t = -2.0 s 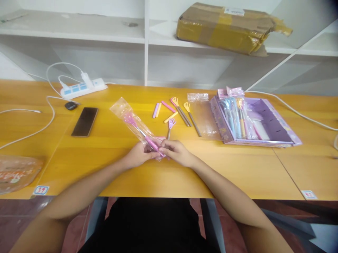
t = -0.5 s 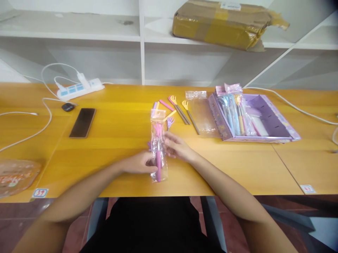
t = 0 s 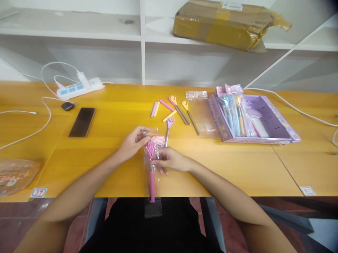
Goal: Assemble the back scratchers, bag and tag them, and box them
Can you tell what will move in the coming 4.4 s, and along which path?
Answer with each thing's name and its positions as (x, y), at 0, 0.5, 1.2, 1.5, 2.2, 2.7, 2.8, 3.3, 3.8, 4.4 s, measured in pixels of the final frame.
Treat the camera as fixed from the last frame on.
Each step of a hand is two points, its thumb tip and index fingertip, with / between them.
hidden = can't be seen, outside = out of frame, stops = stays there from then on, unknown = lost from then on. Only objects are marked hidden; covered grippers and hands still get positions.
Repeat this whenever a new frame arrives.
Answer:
pink back scratcher in clear bag: (152, 171) (151, 176) (149, 182) (149, 183) (152, 182) stops
small pink paper tag: (158, 141) (160, 142) (165, 131) (165, 139) (158, 136) (157, 137) (157, 137) (156, 140) (155, 142) (155, 143)
left hand: (150, 137)/(149, 133) (149, 135)/(145, 141) (145, 133)/(144, 147) (146, 134)/(144, 149) (154, 145)/(158, 141) (154, 145)/(157, 142) (154, 145)/(158, 142) (155, 145)/(159, 141) (155, 145)/(160, 139) (154, 145)/(157, 143)
right hand: (151, 161)/(154, 162) (158, 145)/(159, 139) (169, 133)/(170, 128) (159, 151)/(161, 150) (165, 139)/(160, 134) (164, 141)/(158, 133) (164, 141)/(158, 133) (163, 143)/(156, 138) (162, 148)/(152, 141) (164, 150)/(153, 146)

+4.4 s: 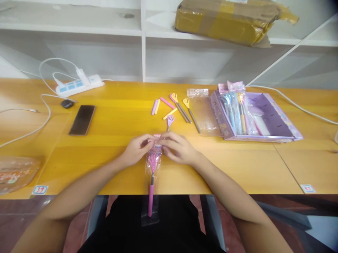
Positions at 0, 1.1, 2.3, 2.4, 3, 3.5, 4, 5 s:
left hand: (155, 143)/(158, 141) (157, 143)/(158, 142) (155, 143)/(158, 145) (157, 143)/(158, 145) (157, 148)/(158, 144) (158, 149)/(160, 144) (162, 163)/(166, 151) (150, 142)/(154, 140)
right hand: (165, 148)/(154, 144) (167, 148)/(155, 143) (167, 148)/(157, 150) (166, 150)/(157, 151) (158, 147)/(156, 136) (159, 152)/(152, 138) (165, 148)/(155, 135) unknown

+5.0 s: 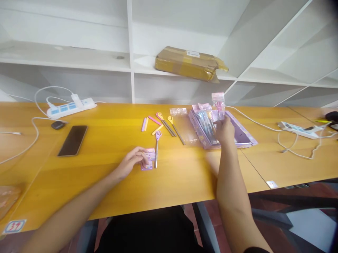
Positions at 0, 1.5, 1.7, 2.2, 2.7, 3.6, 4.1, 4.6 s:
yellow claw with telescopic metal rod: (176, 131) (179, 128) (181, 128) (183, 127) (200, 114) (171, 142) (174, 143) (173, 144)
yellow handle sleeve: (146, 124) (146, 124) (148, 121) (151, 125) (140, 140) (143, 153) (140, 151) (139, 154)
left hand: (143, 156)/(146, 154) (145, 134)/(146, 133) (147, 125)/(145, 124) (149, 127)/(147, 127) (138, 142)/(138, 149) (139, 155)/(142, 156) (138, 154)/(142, 151) (140, 156)/(142, 154)

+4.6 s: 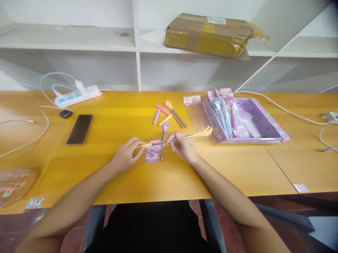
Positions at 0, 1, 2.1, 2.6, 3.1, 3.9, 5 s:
yellow claw with telescopic metal rod: (181, 138) (173, 128) (164, 141) (164, 145) (164, 145) (166, 143) (165, 149)
right hand: (176, 133)/(167, 142) (189, 124)/(172, 124) (176, 131)/(174, 138) (174, 134)/(173, 143) (172, 134)/(175, 142) (173, 129)/(177, 140) (170, 135)/(176, 146)

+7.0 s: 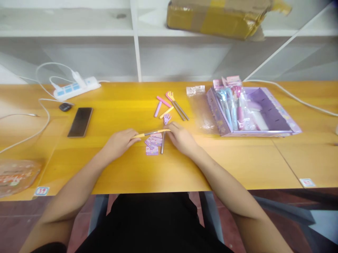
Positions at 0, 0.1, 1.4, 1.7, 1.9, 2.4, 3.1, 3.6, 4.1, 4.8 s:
yellow claw with telescopic metal rod: (157, 131) (155, 132) (180, 169) (181, 170) (180, 169) (167, 173) (166, 171) (171, 167) (178, 164) (176, 165)
yellow handle sleeve: (136, 136) (135, 136) hidden (104, 168) (108, 169) (149, 174) (148, 172) (118, 167) (101, 163) (95, 164)
right hand: (167, 131)/(162, 131) (166, 133)/(161, 132) (245, 171)/(244, 170) (248, 169)/(247, 169) (239, 165)/(239, 167) (176, 165)/(179, 169) (184, 170)/(175, 163) (222, 168)/(216, 155) (243, 162)/(241, 158) (249, 162)/(244, 161)

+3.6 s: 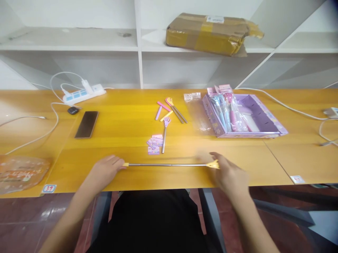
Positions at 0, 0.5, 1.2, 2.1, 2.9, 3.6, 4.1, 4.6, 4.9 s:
yellow claw with telescopic metal rod: (173, 165) (179, 163) (177, 163) (167, 163) (166, 162) (178, 162) (180, 164) (174, 150) (166, 131)
yellow handle sleeve: (123, 165) (107, 162) (102, 162) (150, 164) (128, 160) (105, 161) (108, 167) (148, 155) (147, 136)
left hand: (124, 165)/(118, 169) (111, 162)/(106, 164) (105, 164)/(104, 160) (153, 166)/(146, 167) (128, 161)/(123, 163) (109, 163)/(104, 164) (112, 169)/(110, 169) (150, 157)/(149, 156) (149, 140)/(143, 143)
right hand: (219, 167)/(213, 155) (239, 162)/(237, 158) (244, 161)/(241, 160) (176, 159)/(176, 161) (193, 160)/(195, 162) (229, 158)/(234, 163) (232, 155)/(238, 163) (188, 142)/(189, 145) (175, 130)/(175, 128)

